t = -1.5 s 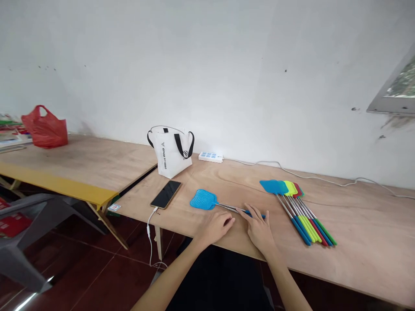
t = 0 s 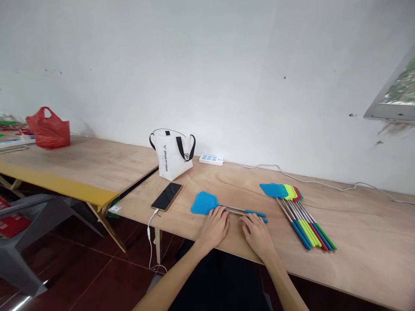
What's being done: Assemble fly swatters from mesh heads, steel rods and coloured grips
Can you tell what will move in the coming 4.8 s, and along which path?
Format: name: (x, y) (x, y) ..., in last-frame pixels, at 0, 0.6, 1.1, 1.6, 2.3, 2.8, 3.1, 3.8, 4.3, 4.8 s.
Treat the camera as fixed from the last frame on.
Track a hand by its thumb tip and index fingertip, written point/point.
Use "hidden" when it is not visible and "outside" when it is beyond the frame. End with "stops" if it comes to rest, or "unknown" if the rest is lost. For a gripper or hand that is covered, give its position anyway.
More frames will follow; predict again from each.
blue fly swatter: (226, 209) (225, 207) (225, 206) (226, 206) (241, 204) (271, 210) (274, 207) (278, 206) (274, 205) (273, 208)
right hand: (245, 223)/(239, 223) (242, 222)/(237, 219) (242, 222)/(237, 218) (245, 221)/(240, 211) (252, 222)/(251, 218) (278, 223)/(276, 219) (281, 219)/(279, 213) (281, 219)/(280, 211) (282, 222)/(279, 212) (250, 221)/(246, 211)

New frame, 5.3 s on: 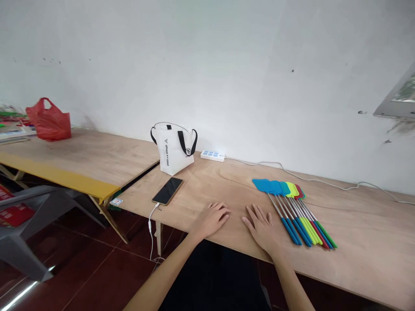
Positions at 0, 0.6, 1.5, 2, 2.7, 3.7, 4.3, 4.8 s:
stack of blue mesh heads: (276, 187) (276, 187) (276, 187) (276, 187) (266, 187) (259, 189) (250, 190) (251, 188)
bunch of steel rods: (285, 206) (285, 206) (285, 206) (285, 206) (279, 205) (273, 209) (262, 207) (265, 209)
bunch of blue grips: (298, 232) (298, 232) (298, 232) (298, 232) hidden hidden (299, 245) (282, 235)
left hand: (229, 217)/(232, 214) (227, 217)/(230, 210) (224, 212)/(221, 201) stops
right hand: (244, 220)/(247, 208) (245, 219)/(246, 208) (245, 219)/(246, 208) (273, 211)/(277, 202) (282, 218)/(280, 210) (279, 223)/(274, 209) (257, 207)/(265, 202) (268, 209)/(263, 203)

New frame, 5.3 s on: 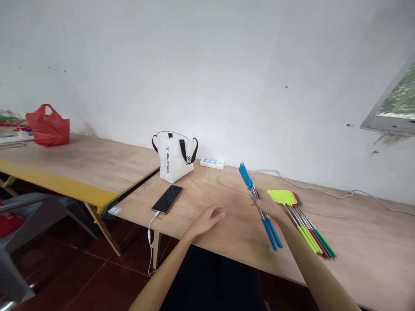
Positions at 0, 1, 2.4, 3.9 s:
stack of blue mesh heads: (246, 176) (248, 170) (234, 227) (252, 239)
bunch of steel rods: (259, 205) (238, 196) (235, 209) (243, 208)
bunch of blue grips: (272, 234) (237, 208) hidden (242, 190)
left hand: (224, 214)/(225, 207) (219, 196)/(224, 203) (243, 236)/(240, 204) (259, 261)/(259, 228)
right hand: (253, 196)/(248, 193) (234, 182)/(227, 183) (230, 207)/(225, 204) (235, 193)/(238, 201)

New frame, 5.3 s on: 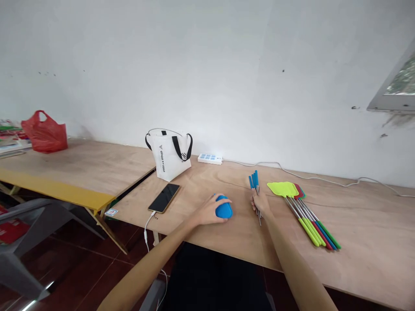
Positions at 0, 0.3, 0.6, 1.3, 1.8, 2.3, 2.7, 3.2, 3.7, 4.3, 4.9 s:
stack of blue mesh heads: (223, 208) (212, 188) (213, 181) (211, 186) (210, 182) (209, 174) (209, 170) (208, 174) stops
bunch of steel rods: (257, 206) (256, 208) (257, 209) (258, 207) (258, 208) (257, 210) (256, 209) (248, 210) (242, 210) (242, 214) (243, 214)
bunch of blue grips: (254, 180) (250, 181) (250, 181) (254, 181) (253, 181) (250, 181) (250, 181) (243, 180) (244, 181) (250, 191) (250, 189)
left hand: (226, 223)/(231, 204) (212, 197)/(219, 185) (218, 191)/(220, 180) (219, 200)/(221, 188) (218, 192)/(219, 184) (215, 182)/(217, 177) (216, 179)/(217, 174) (235, 187)/(235, 180) (253, 185)/(257, 187) (251, 172)/(257, 172) (249, 178)/(254, 177)
right hand: (250, 189)/(253, 192) (249, 190)/(250, 193) (249, 190)/(250, 193) (251, 190)/(254, 194) (249, 190)/(252, 194) (249, 191)/(251, 195) (248, 191)/(250, 195) (242, 190)/(243, 196) (237, 203)/(235, 210) (240, 207)/(235, 213) (238, 208)/(233, 216)

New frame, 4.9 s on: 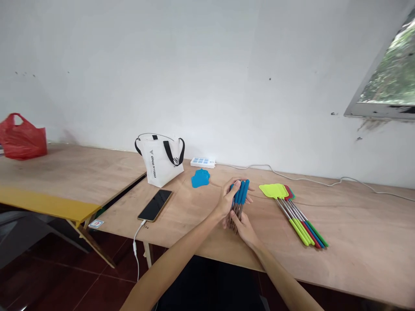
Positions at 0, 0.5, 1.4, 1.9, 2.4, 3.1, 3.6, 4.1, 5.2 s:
bunch of steel rods: (235, 217) (235, 215) (225, 183) (222, 189) (217, 193) (220, 192) (228, 195) (199, 185) (221, 192)
bunch of blue grips: (241, 192) (224, 198) (221, 208) (220, 213) (223, 224) (223, 219) (231, 223) (219, 252) (240, 193)
left hand: (240, 181)/(246, 179) (214, 175)/(231, 181) (227, 202)/(227, 199) (219, 195)/(217, 185) (221, 184)/(224, 188) (226, 186)/(224, 192) unknown
right hand: (231, 211)/(226, 219) (230, 211)/(230, 217) (222, 199)/(218, 194) (216, 205)/(214, 207) (217, 213)/(212, 220) (218, 207)/(216, 215) (227, 210)/(224, 217) (215, 236)/(210, 246) (238, 193)/(243, 184)

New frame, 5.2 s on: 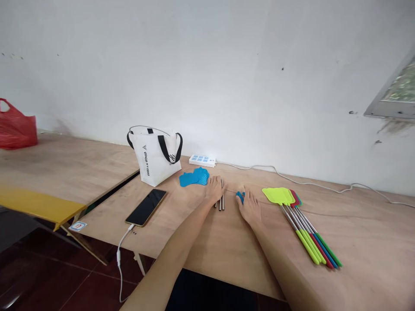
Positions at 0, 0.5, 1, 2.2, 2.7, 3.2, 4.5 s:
bunch of yellow fly swatters: (292, 220) (292, 220) (292, 220) (294, 219) (293, 217) (288, 206) (251, 254)
left hand: (226, 184)/(223, 181) (229, 210)/(227, 197) (208, 185)/(201, 176) (207, 188)/(211, 183) (207, 184)/(208, 179) (228, 192)/(228, 185) (229, 264)/(252, 240)
right hand: (239, 197)/(245, 187) (237, 199)/(241, 193) (260, 204)/(260, 196) (287, 216)/(288, 212) (290, 216)/(288, 214) (287, 206)/(283, 205) (240, 225)/(247, 234)

